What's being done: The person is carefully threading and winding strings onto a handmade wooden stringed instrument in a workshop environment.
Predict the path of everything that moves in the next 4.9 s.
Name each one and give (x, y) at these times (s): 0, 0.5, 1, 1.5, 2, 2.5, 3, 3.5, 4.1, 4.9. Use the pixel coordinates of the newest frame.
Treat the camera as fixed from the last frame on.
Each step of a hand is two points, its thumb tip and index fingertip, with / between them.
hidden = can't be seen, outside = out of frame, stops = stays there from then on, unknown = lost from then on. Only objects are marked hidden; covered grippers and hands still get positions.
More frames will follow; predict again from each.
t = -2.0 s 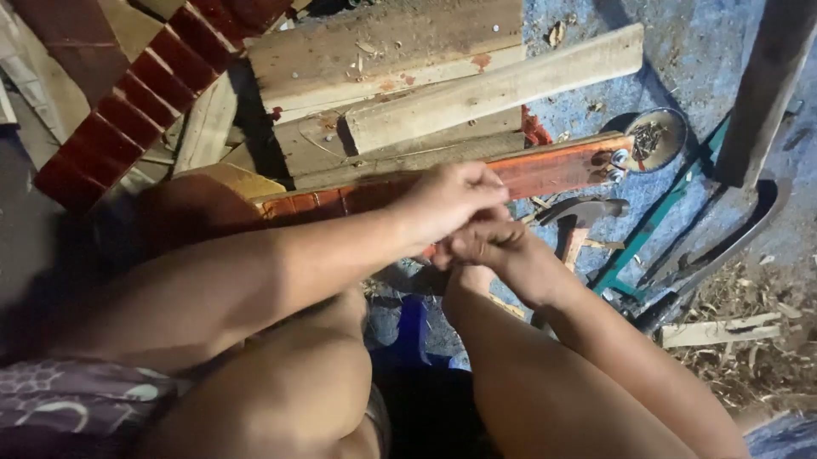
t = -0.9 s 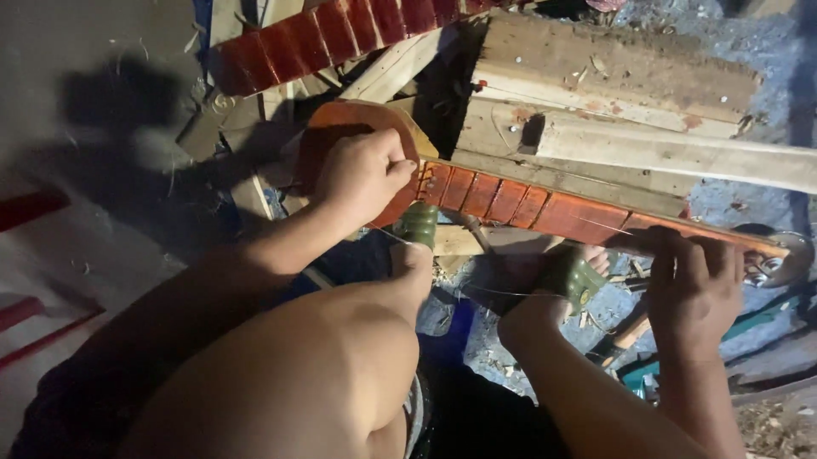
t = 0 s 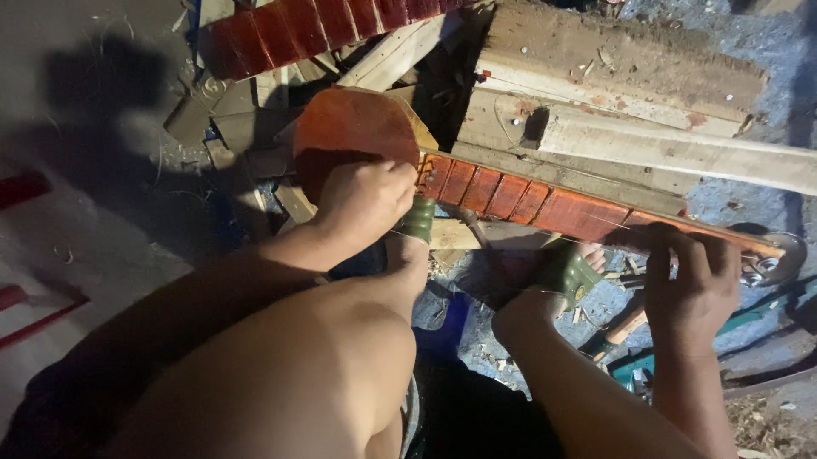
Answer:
orange wooden stringed instrument: (492, 193) (491, 193) (491, 193) (491, 193) (491, 193) (494, 193) (494, 180) (479, 173) (465, 182) (472, 167)
thin instrument string: (536, 204) (496, 234) (407, 208) (419, 205) (414, 204) (432, 201) (452, 191) (461, 177) (462, 174) (453, 172)
left hand: (410, 179)/(399, 191) (401, 203)/(397, 217) (395, 224)/(381, 237) (330, 158)/(286, 114) (387, 152)/(392, 129) (434, 176)/(439, 170) (435, 174)/(441, 170) (435, 169)/(439, 168) stops
right hand: (670, 238)/(668, 239) (597, 314)/(586, 282) (404, 204)/(408, 209) (422, 201)/(419, 213) (411, 210)/(408, 218) (432, 209)/(431, 204) (461, 194)/(461, 191) (469, 178)/(475, 176) (476, 179)/(482, 174) (459, 184)/(468, 177)

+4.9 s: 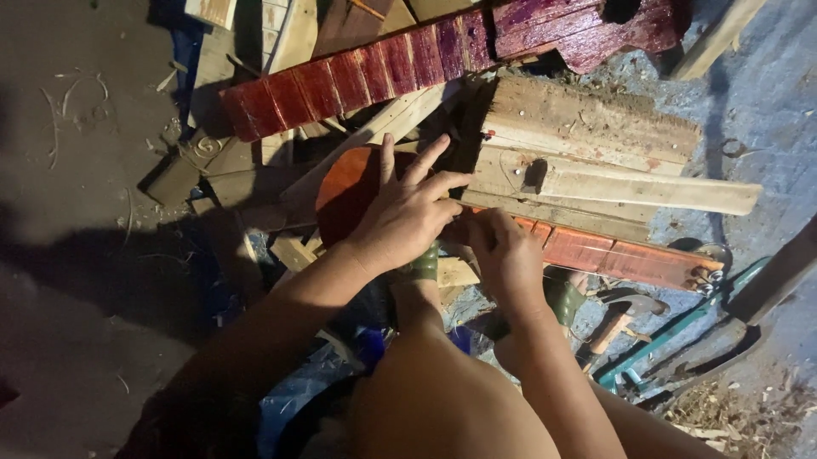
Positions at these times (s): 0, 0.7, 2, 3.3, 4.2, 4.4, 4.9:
thin instrument string: (466, 219) (482, 223) (482, 223) (568, 261) (575, 252) stops
left hand: (454, 216)/(456, 212) (457, 211)/(453, 210) (474, 201)/(469, 205) (451, 219)/(447, 228) (465, 211)/(454, 213) (466, 201)/(456, 206) (461, 205)/(449, 197)
right hand: (468, 228)/(475, 221) (502, 226)/(505, 221) (469, 263)/(477, 248) (480, 232)/(477, 229) stops

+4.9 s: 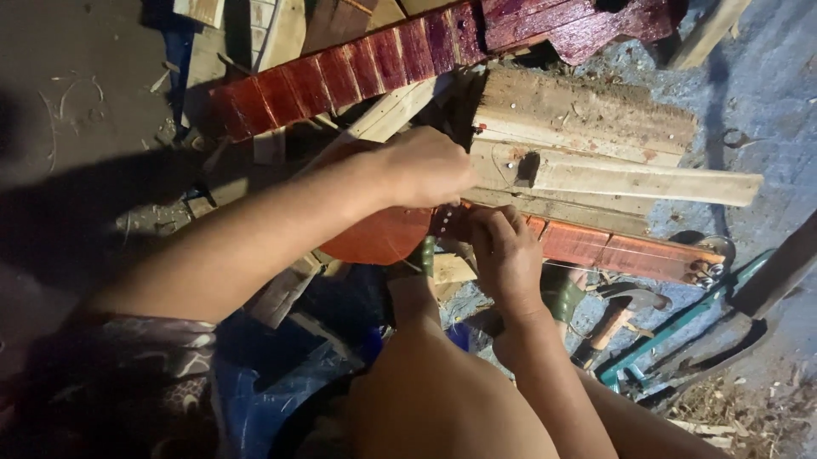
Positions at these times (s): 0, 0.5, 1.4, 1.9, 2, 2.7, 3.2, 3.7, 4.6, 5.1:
orange wooden stringed instrument: (475, 217) (469, 220) (490, 219) (487, 227) (487, 227) (489, 227) (489, 217) (486, 213) (491, 220) (490, 229)
thin instrument string: (568, 244) (567, 244) (550, 264) (547, 263) (548, 263) (546, 256) (544, 254) (550, 255) stops
left hand: (453, 198)/(441, 191) (463, 200)/(453, 198) (423, 207)/(420, 210) (417, 254)/(417, 251) (416, 262)/(419, 261) (437, 221)/(429, 221) (438, 213)/(435, 218) (440, 212)/(440, 216) (424, 207)/(431, 212) (439, 218)/(436, 223)
right hand: (474, 223)/(472, 221) (472, 221)/(470, 219) (459, 241)/(454, 233) (431, 249)/(431, 246) (430, 248)/(431, 245) (444, 256)/(443, 250) (447, 235)/(449, 232) (469, 224)/(472, 222) (441, 228)/(440, 215) (442, 248)/(439, 241)

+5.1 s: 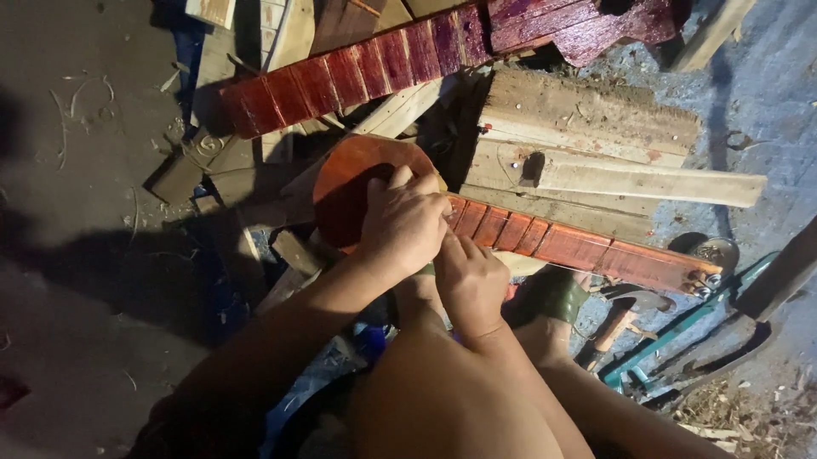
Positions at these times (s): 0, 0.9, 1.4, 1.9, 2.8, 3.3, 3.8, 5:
left hand: (445, 216)/(442, 221) (446, 218)/(447, 217) (450, 212)/(445, 214) (450, 217)/(443, 217) (445, 220)/(443, 218) (445, 218)/(441, 218) (446, 199)/(443, 210) (447, 212)/(445, 215)
right hand: (447, 246)/(444, 239) (471, 245)/(475, 243) (471, 235)/(460, 216) (481, 232)/(470, 220) (449, 241)/(455, 214) (441, 242)/(455, 216) (445, 249)/(456, 219) (473, 242)/(481, 235)

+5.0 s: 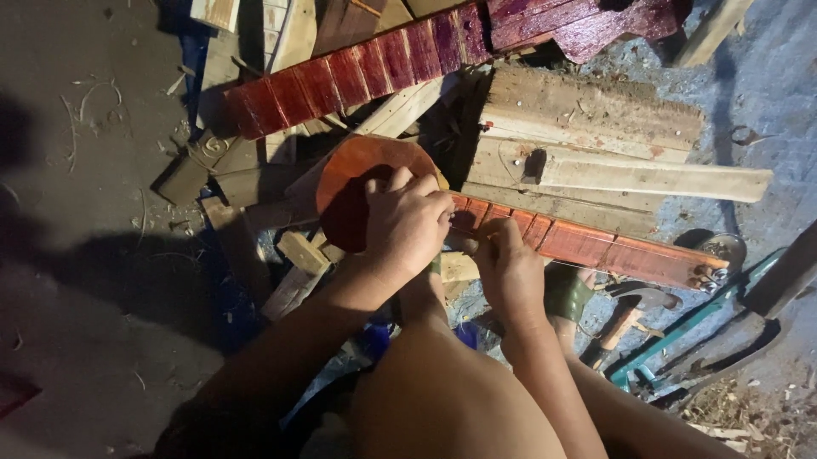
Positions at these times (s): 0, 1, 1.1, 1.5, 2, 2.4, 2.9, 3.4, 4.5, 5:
orange wooden stringed instrument: (495, 215) (496, 224) (495, 223) (495, 215) (490, 220) (487, 214) (472, 222) (473, 236) (490, 241) (533, 232)
thin instrument string: (562, 259) (559, 256) (558, 255) (565, 256) (516, 245) (608, 281) (592, 259) (573, 263) (583, 267) (660, 272)
left hand: (448, 212)/(446, 214) (447, 214)/(445, 214) (447, 212)/(442, 213) (448, 214)/(442, 215) (446, 212)/(437, 213) (441, 214)/(439, 212) (441, 236)/(433, 218) (440, 227)/(432, 221) (457, 222)/(447, 223) (641, 296)/(637, 288)
right hand: (474, 241)/(482, 233) (441, 262)/(433, 247) (442, 263)/(432, 246) (493, 243)/(492, 236) (545, 269)/(544, 255) (782, 367)/(764, 349) (761, 320)/(756, 316) (720, 296)/(719, 296) (688, 293)/(691, 292) (632, 308)/(635, 301)

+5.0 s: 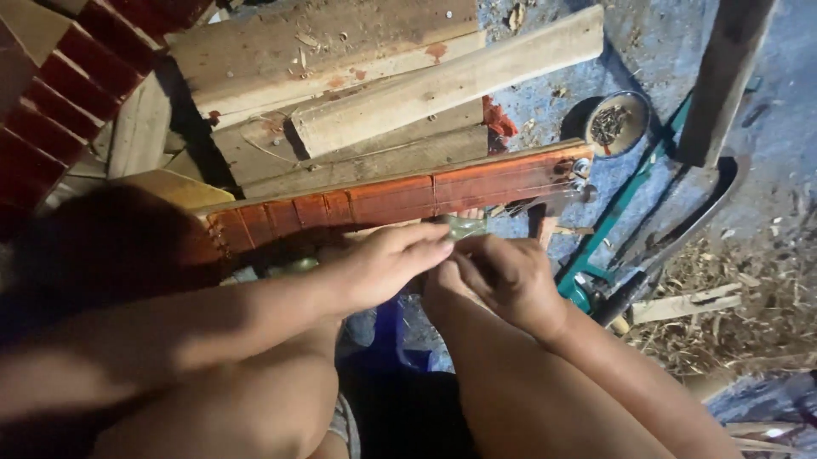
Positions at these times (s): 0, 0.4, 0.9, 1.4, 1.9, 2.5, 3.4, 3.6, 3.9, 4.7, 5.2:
orange wooden stringed instrument: (322, 210) (322, 210) (322, 210) (322, 210) (322, 214) (319, 213) (316, 217) (314, 218) (301, 224) (314, 213) (294, 220)
thin instrument string: (472, 204) (481, 211) (485, 212) (503, 208) (507, 203) (503, 197) (500, 199) (495, 208) (476, 253) (395, 225) (373, 282)
left hand: (445, 248)/(458, 231) (468, 250)/(475, 239) (455, 290)/(458, 288) (462, 250)/(460, 250) (452, 205)/(446, 202) (439, 185)/(443, 186) (452, 241)/(448, 242) (477, 252)/(482, 226) (480, 273)/(493, 243) (537, 308)/(531, 300) (338, 294)/(343, 292)
right hand: (456, 258)/(453, 249) (436, 286)/(440, 281) (560, 219)/(546, 210) (586, 214)/(573, 220) (592, 201)/(587, 203) (593, 184)/(596, 183) (503, 231)/(481, 232) (447, 266)/(439, 275) (396, 289)/(407, 300) (411, 304)/(415, 294) (412, 335)/(392, 238)

